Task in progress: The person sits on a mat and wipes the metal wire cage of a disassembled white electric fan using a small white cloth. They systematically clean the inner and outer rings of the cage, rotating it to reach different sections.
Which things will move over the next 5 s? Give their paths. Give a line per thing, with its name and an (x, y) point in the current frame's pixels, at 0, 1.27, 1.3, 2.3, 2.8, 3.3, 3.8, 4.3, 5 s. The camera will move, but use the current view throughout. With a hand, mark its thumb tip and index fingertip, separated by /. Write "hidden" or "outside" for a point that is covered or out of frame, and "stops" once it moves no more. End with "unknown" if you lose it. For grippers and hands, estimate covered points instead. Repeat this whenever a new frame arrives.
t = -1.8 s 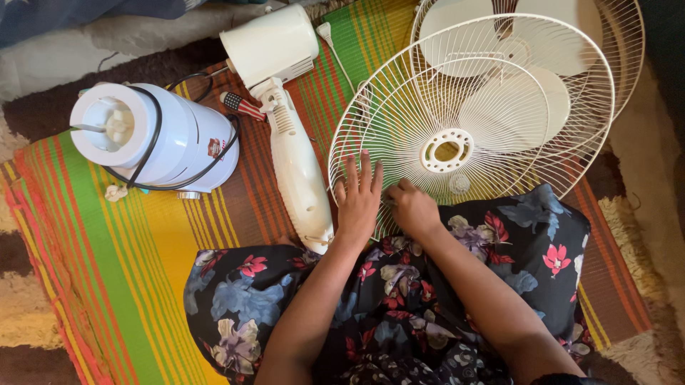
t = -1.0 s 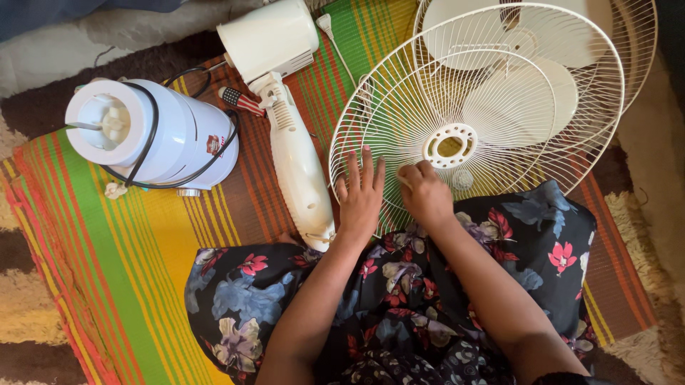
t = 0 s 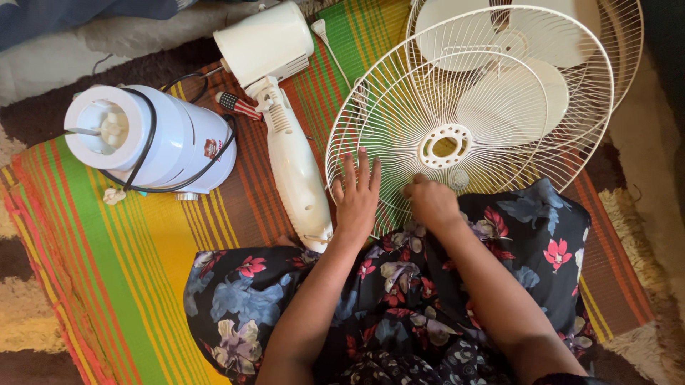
white wire fan guard with center ring: (463, 124) (478, 125) (478, 126) (443, 140) (448, 138) (446, 143) (452, 139) (463, 136) (466, 127)
small white cloth: hidden (439, 153) (439, 155) (449, 145) (452, 149) (465, 148) (441, 143) (446, 156) (431, 163)
left hand: (363, 192)/(375, 159) (373, 186)/(387, 157) (373, 186)/(387, 157) (375, 186)/(385, 157) (382, 187)/(390, 155) (380, 189)/(387, 157) (376, 187)/(385, 152) (372, 182)/(387, 151) (374, 178)/(386, 149)
right hand: (417, 198)/(403, 196) (449, 152)/(442, 146) (450, 154)/(442, 149) (459, 159)/(456, 145) (453, 162)/(455, 148) (467, 156)/(468, 145) (443, 156)/(448, 140) (458, 166)/(452, 158) (433, 169)/(430, 160)

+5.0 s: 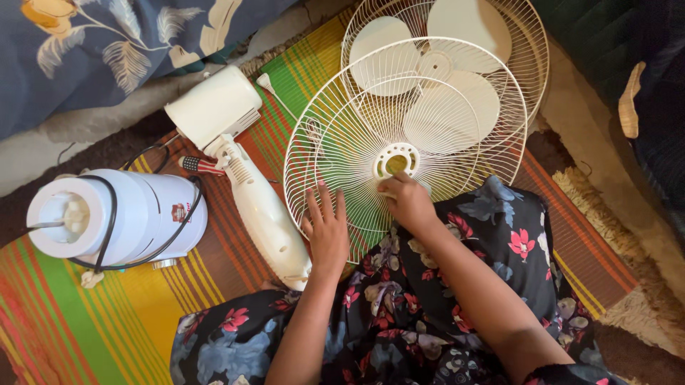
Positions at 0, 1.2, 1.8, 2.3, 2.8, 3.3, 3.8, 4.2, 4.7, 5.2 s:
small white cloth: (383, 191) (400, 176) (396, 149) (419, 71) (413, 76) (405, 92) (396, 141) (437, 73) (416, 87) (399, 127)
left hand: (335, 219)/(337, 189) (346, 218)/(339, 189) (310, 195)/(276, 176) (315, 193)/(286, 180) (314, 194)/(290, 178) (315, 188)/(286, 171) (320, 191)/(280, 179) (359, 203)/(351, 172) (367, 206)/(355, 175) (367, 207)/(356, 175)
right hand: (387, 196)/(381, 189) (397, 176)/(398, 169) (402, 158)/(401, 140) (430, 90)/(419, 73) (421, 92)/(409, 74) (416, 109)/(405, 92) (406, 146)/(396, 138) (446, 89)/(436, 70) (427, 104)/(414, 88) (409, 137)/(398, 128)

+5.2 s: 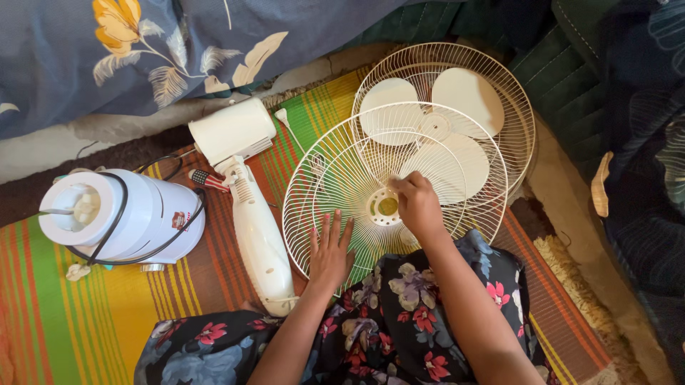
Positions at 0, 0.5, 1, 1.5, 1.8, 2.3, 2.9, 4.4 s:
small white cloth: (392, 181) (411, 163) (425, 146) (407, 179) (395, 191) (417, 163) (422, 161) (410, 180)
right hand: (400, 190)/(391, 181) (421, 168)/(410, 160) (431, 154)/(424, 145) (412, 179)/(407, 170) (400, 195)/(395, 186) (427, 167)/(418, 163) (429, 169)/(423, 157) (406, 184)/(400, 173)

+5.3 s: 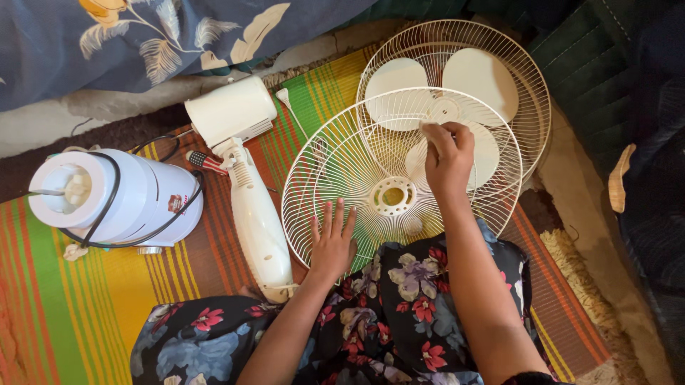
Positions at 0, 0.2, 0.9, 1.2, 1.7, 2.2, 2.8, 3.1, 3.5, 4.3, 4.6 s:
small white cloth: (426, 127) (421, 126) (390, 172) (391, 170) (405, 131) (397, 139) (383, 178) (382, 151) (382, 135) (379, 166) (375, 181)
right hand: (432, 140)/(425, 127) (425, 146)/(419, 126) (402, 188)/(388, 172) (401, 179)/(389, 169) (415, 147)/(405, 131) (389, 170)/(388, 137) (394, 184)/(383, 178) (394, 162)/(382, 152) (393, 151)/(384, 138) (390, 182)/(375, 168) (387, 187)/(374, 182)

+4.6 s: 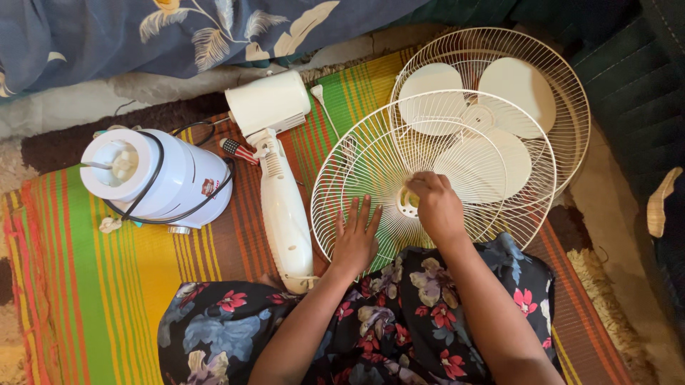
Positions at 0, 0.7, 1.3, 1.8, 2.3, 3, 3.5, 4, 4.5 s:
small white cloth: (410, 182) (409, 149) (413, 133) (404, 137) (403, 152) (405, 190) (392, 163) (379, 148) (384, 157)
right hand: (422, 189)/(409, 182) (418, 160)/(410, 145) (403, 165)/(403, 136) (403, 170)/(393, 142) (406, 180)/(389, 156) (417, 192)/(404, 193) (397, 176)/(386, 170) (387, 170)/(373, 154) (394, 177)/(372, 159)

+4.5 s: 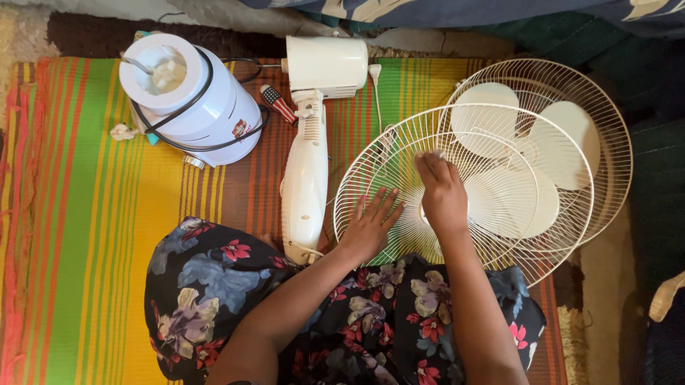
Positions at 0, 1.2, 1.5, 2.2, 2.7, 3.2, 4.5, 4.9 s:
white wire fan guard with center ring: (459, 201) (461, 199) (460, 199) (462, 202) (442, 195) stops
small white cloth: (431, 156) (417, 173) (411, 160) (409, 157) (396, 178) (396, 190) (380, 200) (384, 201)
left hand: (379, 231)/(403, 202) (382, 232)/(405, 203) (382, 235)/(403, 205) (370, 260)/(383, 227) (337, 198)/(324, 164) (333, 198)/(322, 171) (327, 203)/(318, 170) (327, 200)/(318, 169)
right hand: (432, 179)/(419, 154) (425, 182)/(413, 171) (414, 175)/(405, 160) (412, 178)/(404, 159) (408, 191)/(396, 173) (393, 201)/(403, 188) (387, 205)/(378, 195) (387, 206)/(383, 197)

